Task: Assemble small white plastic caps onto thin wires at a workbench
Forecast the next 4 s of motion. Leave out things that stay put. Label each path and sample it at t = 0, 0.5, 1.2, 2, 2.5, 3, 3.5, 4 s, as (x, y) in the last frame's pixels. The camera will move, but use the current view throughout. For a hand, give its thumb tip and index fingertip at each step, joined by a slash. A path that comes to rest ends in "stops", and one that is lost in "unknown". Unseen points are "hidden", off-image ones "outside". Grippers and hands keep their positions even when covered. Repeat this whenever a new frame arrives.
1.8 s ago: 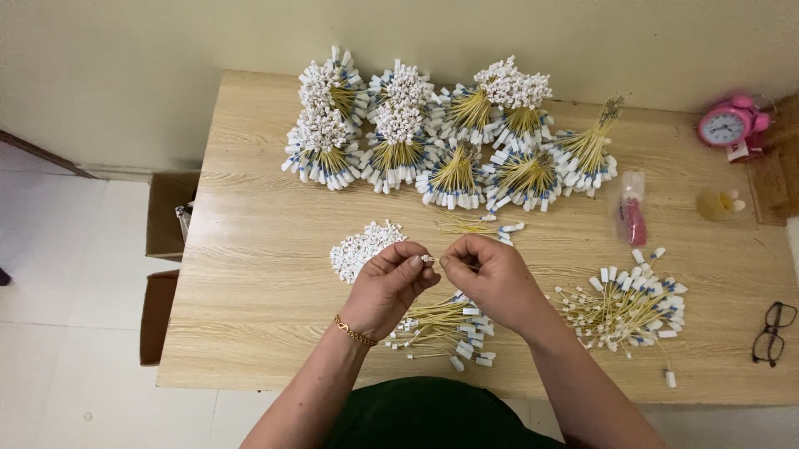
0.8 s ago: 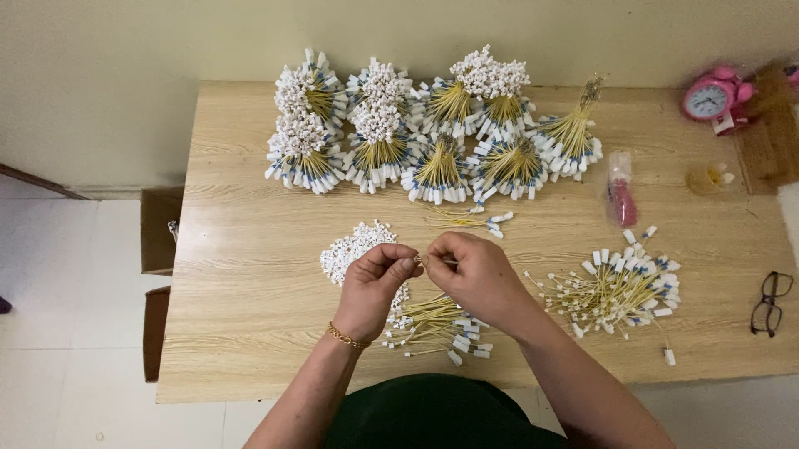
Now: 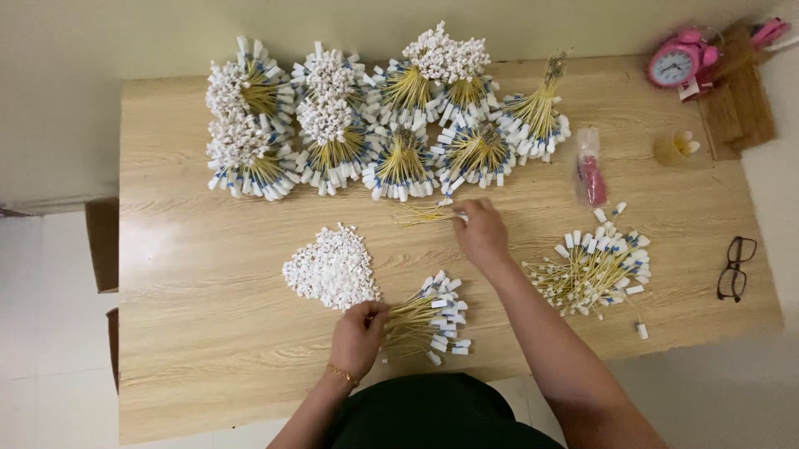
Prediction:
yellow wire with white and blue connector: hidden (435, 209) (424, 241) (438, 313) (473, 280) (497, 293) (486, 292) (440, 316)
left hand: (385, 315)/(389, 311) (382, 310)/(384, 303) (439, 267)/(420, 229) (430, 339)/(438, 329) (477, 319)/(465, 275) (485, 305)/(487, 300) (437, 322)/(433, 314) (422, 325)/(424, 315)
right hand: (457, 218)/(455, 209) (442, 196)/(455, 198) (435, 217)/(438, 216) (435, 320)/(435, 285) (482, 271)/(486, 256) (504, 300)/(507, 287) (531, 269)/(534, 262) (442, 326)/(439, 323)

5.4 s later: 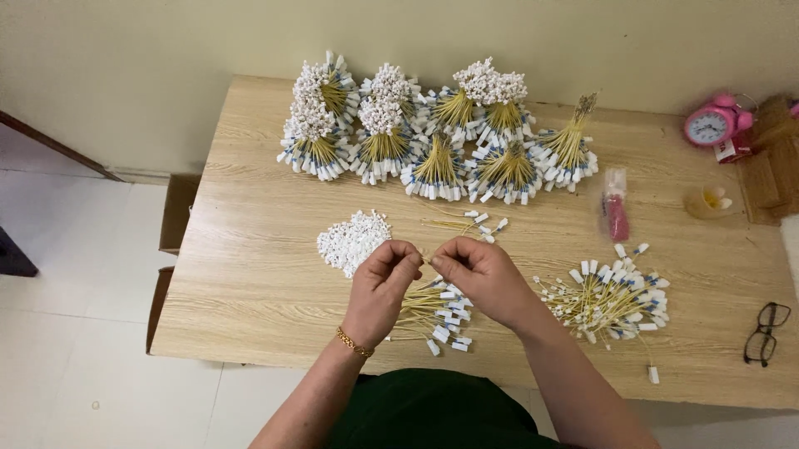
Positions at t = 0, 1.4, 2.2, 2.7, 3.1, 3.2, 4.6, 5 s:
yellow wire with white and blue connector: (433, 261) (427, 278) (454, 232) (456, 236) (439, 250) (438, 252) (427, 262) (426, 294)
left hand: (418, 255)/(419, 257) (414, 274)/(416, 279) (387, 214)/(382, 216) (410, 218)/(408, 216) (417, 254)/(418, 244) (418, 256)/(420, 247) (413, 266)/(416, 259) (401, 305)/(404, 301)
right hand: (436, 262)/(437, 268) (427, 274)/(428, 276) (446, 236)/(446, 239) (445, 229)/(444, 233) (435, 255)/(437, 256) (434, 257)/(435, 256) (423, 262)/(426, 263) (474, 229)/(472, 231)

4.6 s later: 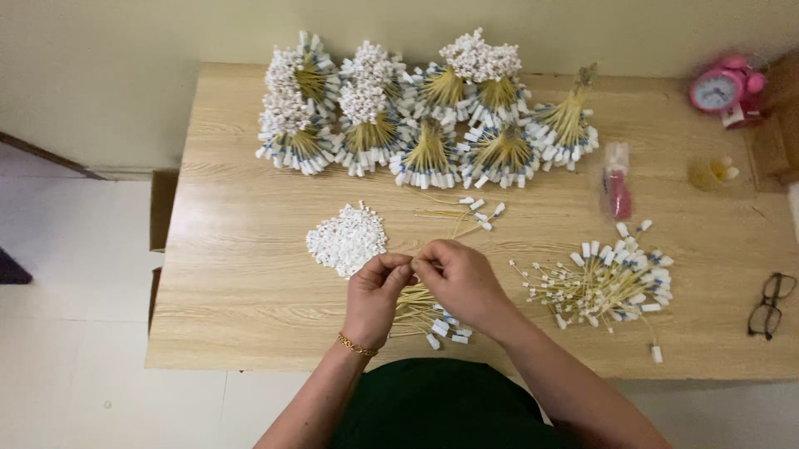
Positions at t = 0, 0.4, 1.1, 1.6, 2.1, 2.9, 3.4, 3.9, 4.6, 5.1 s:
yellow wire with white and blue connector: (421, 263) (423, 288) hidden hidden hidden hidden hidden hidden hidden hidden
yellow wire with white and blue connector: hidden hidden (443, 208) (441, 246) (443, 279) (435, 269) (423, 258) stops
left hand: (407, 266)/(409, 259) (398, 302)/(401, 297) (419, 232)/(415, 206) (401, 247)/(399, 222) (442, 283)/(447, 280) (411, 278)/(412, 279) (388, 250)/(405, 254) (403, 258)/(411, 256) stops
right hand: (416, 265)/(420, 266) (470, 218)/(468, 220) (456, 221)/(457, 213) (468, 243)/(471, 230) (457, 285)/(456, 259) (481, 262)/(479, 229) (434, 266)/(431, 266) (429, 267)/(423, 267) (427, 263)/(425, 262) (427, 261)/(427, 268)

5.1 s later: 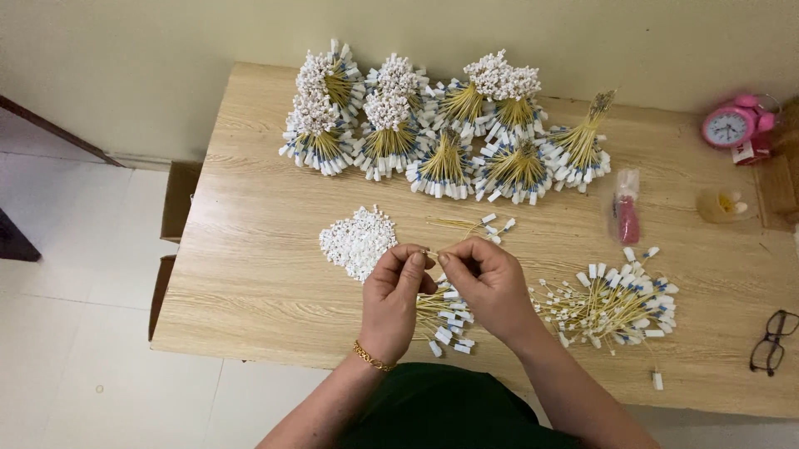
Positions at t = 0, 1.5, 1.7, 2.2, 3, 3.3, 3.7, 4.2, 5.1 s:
yellow wire with white and blue connector: (438, 256) (438, 257) (437, 257) (439, 258) (429, 268) (444, 259) (452, 245) (453, 228) (442, 263)
left hand: (417, 256)/(425, 257) (419, 254)/(423, 258) (418, 253)/(422, 256) (418, 256)/(427, 258) (416, 269)/(419, 270) (395, 239)/(396, 237) (395, 219)/(391, 220) (408, 207)/(408, 204) (410, 256)/(422, 254)
right hand: (444, 260)/(443, 267) (440, 261)/(438, 256) (437, 258)/(436, 254) (437, 262)/(435, 259) (429, 271)/(430, 270) (441, 261)/(441, 260) (452, 252)/(451, 252) (450, 233)/(449, 232) (432, 264)/(435, 264)

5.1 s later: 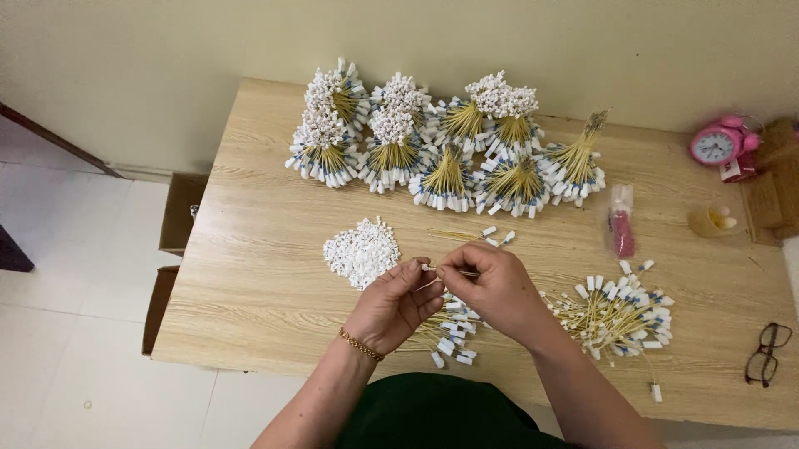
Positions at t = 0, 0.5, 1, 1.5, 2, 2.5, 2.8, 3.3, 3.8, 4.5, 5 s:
yellow wire with white and blue connector: (449, 271) (449, 268) (438, 267) (430, 305) hidden hidden hidden hidden hidden hidden hidden
yellow wire with white and blue connector: hidden hidden hidden hidden (468, 238) (463, 235) (465, 263) (455, 261) (440, 261) stops
left hand: (417, 265)/(428, 263) (417, 263)/(429, 261) (423, 268)/(429, 268) (409, 309)/(406, 311) (415, 282)/(416, 277) (450, 221)/(453, 225) (459, 267)/(460, 273) (410, 265)/(411, 268) (432, 267)/(433, 263) (421, 256)/(422, 256) (423, 252)/(424, 250)
right hand: (440, 272)/(443, 272) (441, 269)/(442, 270) (435, 268)/(438, 270) (461, 266)/(462, 270) (482, 235)/(485, 233) (472, 247)/(466, 243) (471, 266)/(469, 267) (496, 255)/(497, 263) (441, 264)/(438, 269) (445, 254)/(435, 255) (444, 254)/(440, 258)

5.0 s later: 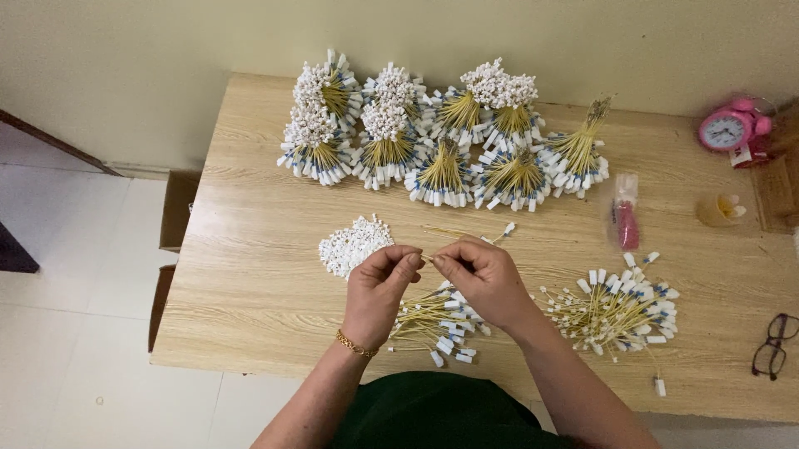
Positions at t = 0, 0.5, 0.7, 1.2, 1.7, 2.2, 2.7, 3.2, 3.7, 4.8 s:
yellow wire with white and blue connector: (432, 259) (433, 260) (432, 261) (427, 281) (444, 261) (448, 249) (457, 246) (437, 267) stops
left hand: (417, 256)/(418, 252) (414, 255)/(419, 256) (417, 258)/(419, 255) (413, 278)/(413, 285) (372, 213)/(363, 212) (376, 215)/(365, 214) (397, 205)/(390, 205) (410, 262)/(408, 259) (411, 270)/(414, 261) (412, 272)/(414, 263)
right hand: (437, 258)/(433, 263) (436, 258)/(431, 263) (436, 262)/(436, 272) (427, 282)/(429, 280) (442, 266)/(444, 268) (449, 252)/(448, 256) (457, 251)/(455, 251) (439, 271)/(440, 275) (437, 278)/(436, 283) (436, 271)/(437, 278)

